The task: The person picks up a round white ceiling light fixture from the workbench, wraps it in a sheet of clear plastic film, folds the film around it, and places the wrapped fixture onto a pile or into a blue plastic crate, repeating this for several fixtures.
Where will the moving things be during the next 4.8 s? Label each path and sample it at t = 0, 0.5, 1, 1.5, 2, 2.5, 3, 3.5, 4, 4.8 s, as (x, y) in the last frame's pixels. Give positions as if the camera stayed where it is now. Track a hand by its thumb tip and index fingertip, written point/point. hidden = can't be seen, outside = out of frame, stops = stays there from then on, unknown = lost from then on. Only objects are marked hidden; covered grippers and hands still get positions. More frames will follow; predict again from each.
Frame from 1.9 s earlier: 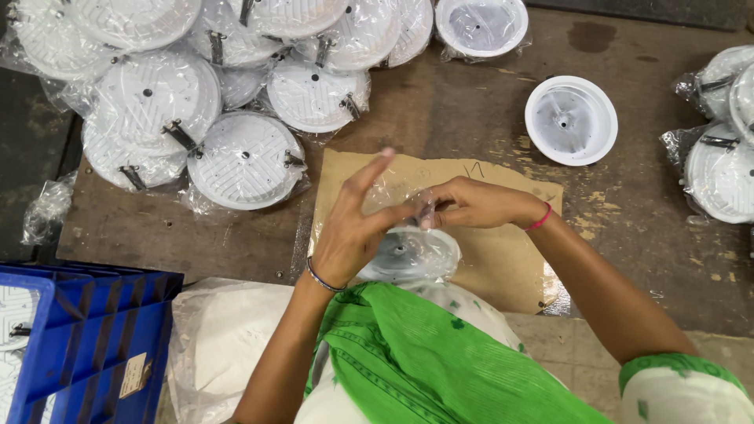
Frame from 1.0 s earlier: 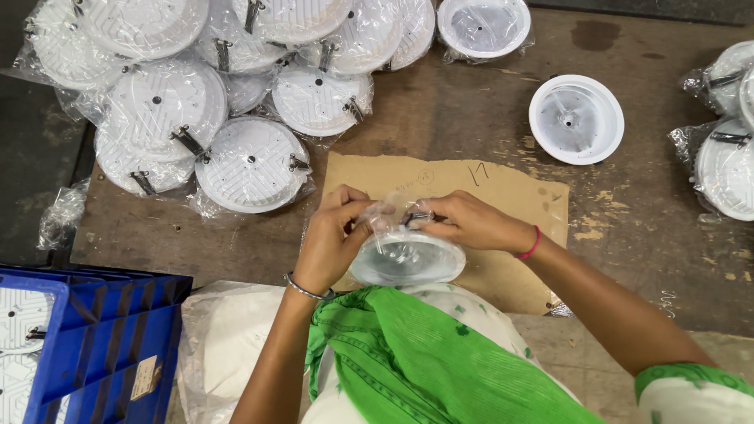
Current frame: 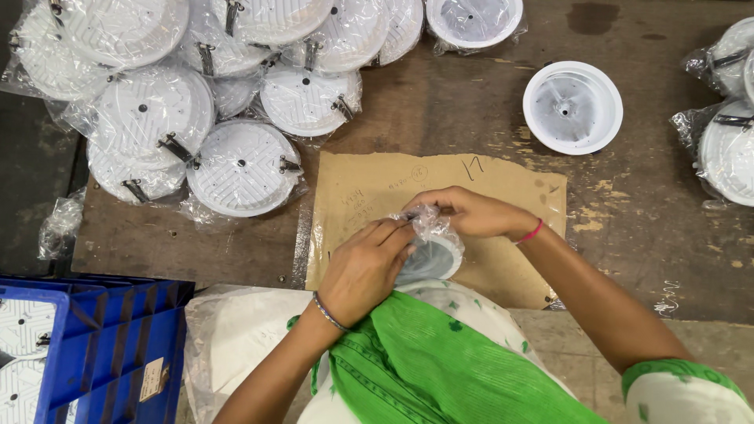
white round light fixture in clear plastic: (421, 254) (421, 253) (421, 254) (405, 254) (397, 256) (393, 201) (360, 205) (356, 209) (374, 208) (356, 210)
left hand: (409, 250)/(411, 232) (412, 250)/(414, 229) (421, 248)/(437, 218) (376, 226)/(402, 220) (365, 221)/(381, 217) (336, 200)/(356, 182) (345, 222)/(337, 189) (337, 227)/(323, 196) (357, 222)/(344, 197) (381, 235)/(377, 203)
right hand: (439, 229)/(407, 217) (423, 217)/(407, 212) (426, 222)/(405, 210) (421, 219)/(402, 210) (408, 237)/(393, 212) (409, 246)/(388, 243) (402, 282)/(380, 275) (414, 269)/(400, 254) (430, 259)/(421, 244) (430, 250)/(422, 235)

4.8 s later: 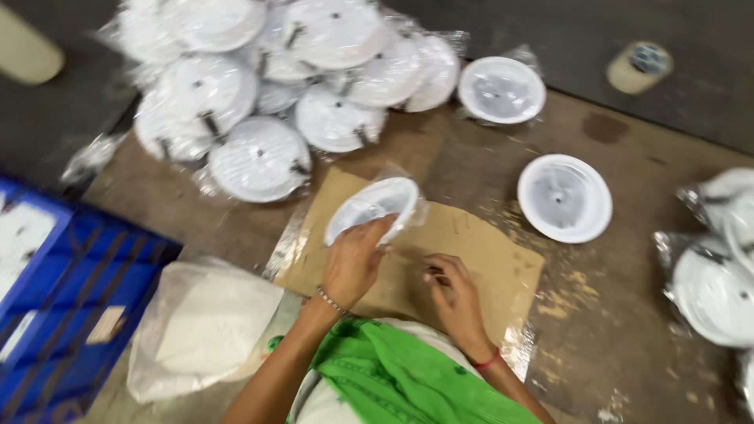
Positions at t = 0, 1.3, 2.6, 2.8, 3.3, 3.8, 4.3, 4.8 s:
white round light fixture in clear plastic: (372, 212) (503, 85) (506, 92) (506, 92) (506, 92) (506, 92) hidden hidden
white round light fixture: (564, 198) (564, 198) (569, 196) (585, 180) (530, 205) (497, 226) (473, 230) hidden
left hand: (388, 248)/(394, 215) (485, 74)/(451, 60) (328, 263)/(317, 240) (332, 259)/(320, 236) (335, 257)/(324, 236) (336, 258)/(326, 237) (365, 254)/(344, 228) (294, 330)/(298, 316)
right hand: (430, 278)/(427, 262) (462, 269)/(461, 260) (552, 236)/(545, 215) (587, 217)/(588, 206) (572, 240)/(565, 230) (536, 254)/(531, 242) (452, 261)/(449, 242) (327, 271)/(334, 240)

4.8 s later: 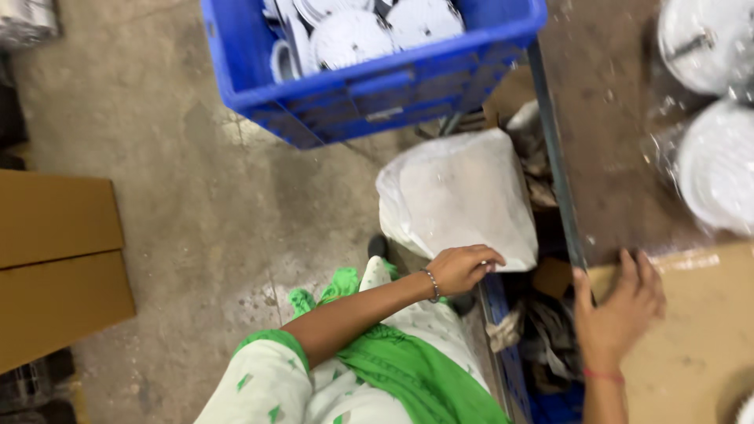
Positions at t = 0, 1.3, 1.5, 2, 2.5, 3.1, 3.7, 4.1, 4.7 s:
white round light fixture: (352, 41) (382, 93) (394, 93) (530, 66) (521, 261) (551, 329) (590, 386) (552, 327) (525, 247)
white round light fixture: hidden hidden hidden hidden (537, 308) (579, 391) outside (626, 415) (709, 357)
left hand: (487, 269)/(501, 263) (372, 72)/(348, 55) (388, 71)/(378, 60) (464, 55)/outside (490, 296)/(481, 289) (529, 368)/(524, 364) (614, 400)/(637, 358) (597, 322)/(601, 308) (537, 226)/(542, 218)
right hand: (576, 270)/(622, 260) (538, 269)/(560, 264) (520, 250)/(542, 239) (532, 216)/(574, 188) (597, 328)/(560, 281) (606, 395)/(583, 354) outside/(601, 398) (596, 423)/(592, 381) (701, 379)/(695, 354)

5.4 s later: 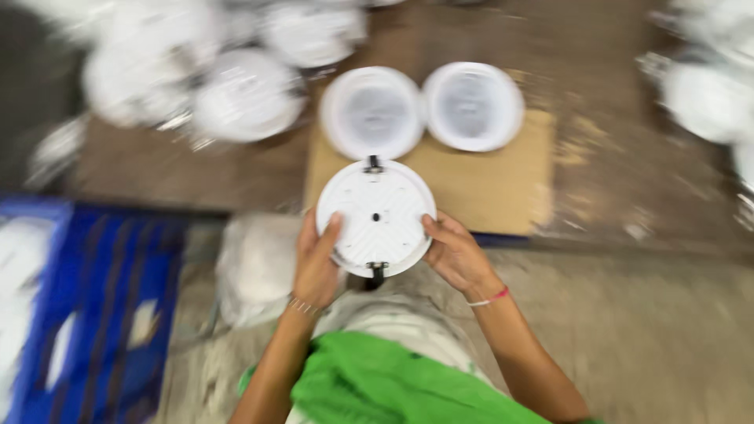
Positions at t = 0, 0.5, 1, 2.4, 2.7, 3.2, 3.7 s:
white round light fixture: (376, 218) (639, 150) hidden hidden hidden hidden (652, 152)
white round light fixture: hidden hidden hidden outside (17, 346) (171, 310) (377, 214)
left hand: (333, 219)/(330, 199) (291, 255)/(298, 241) (292, 261)/(296, 248) outside (100, 362)/(101, 348) (211, 336)/(213, 323) (301, 295)/(292, 280)
right hand: (431, 218)/(413, 207) (603, 168)/(610, 152) (425, 169)/(423, 158) (224, 255)/(225, 267) (182, 264)/(179, 256) (272, 251)/(262, 244) (437, 210)/(425, 196)

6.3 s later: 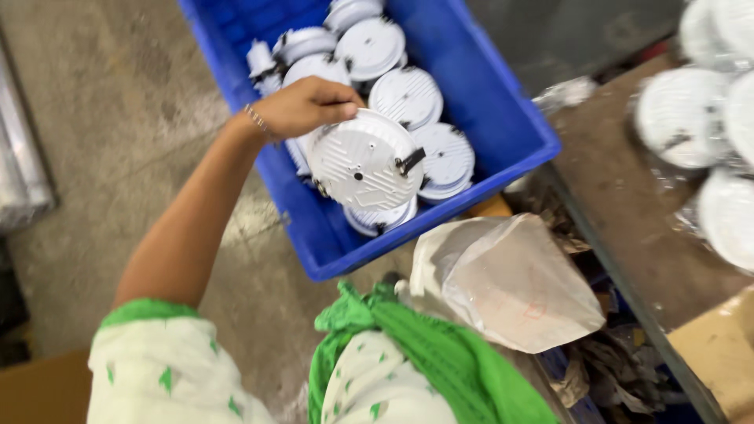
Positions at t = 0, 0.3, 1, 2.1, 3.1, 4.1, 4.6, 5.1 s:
white round light fixture: (366, 163) (445, 171) (619, 346) outside outside stops
left hand: (354, 111)/(360, 110) (420, 113)/(427, 122) (610, 292)/(615, 305) outside outside (487, 273)/(474, 265) (454, 267)/(451, 269) (488, 306)/(487, 305)

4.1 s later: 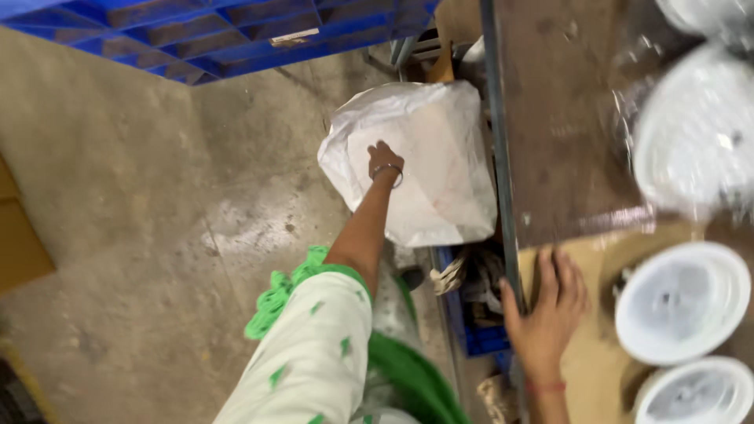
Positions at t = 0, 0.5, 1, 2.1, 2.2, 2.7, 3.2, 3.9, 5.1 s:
white round light fixture: (697, 397) (697, 397) (697, 397) (697, 397) (697, 397) (697, 397) (697, 397) (697, 397) outside
clear plastic film bag: hidden hidden hidden (544, 300) (562, 316) (578, 416) (553, 381) (558, 353) (606, 407)
left hand: (396, 154)/(386, 141) (372, 141)/(370, 143) (396, 194)/(397, 193) (518, 289)/(585, 246) (529, 294)/(591, 239) (544, 396)/(653, 376) (499, 341)/(567, 291) (547, 389)/(603, 385) outside

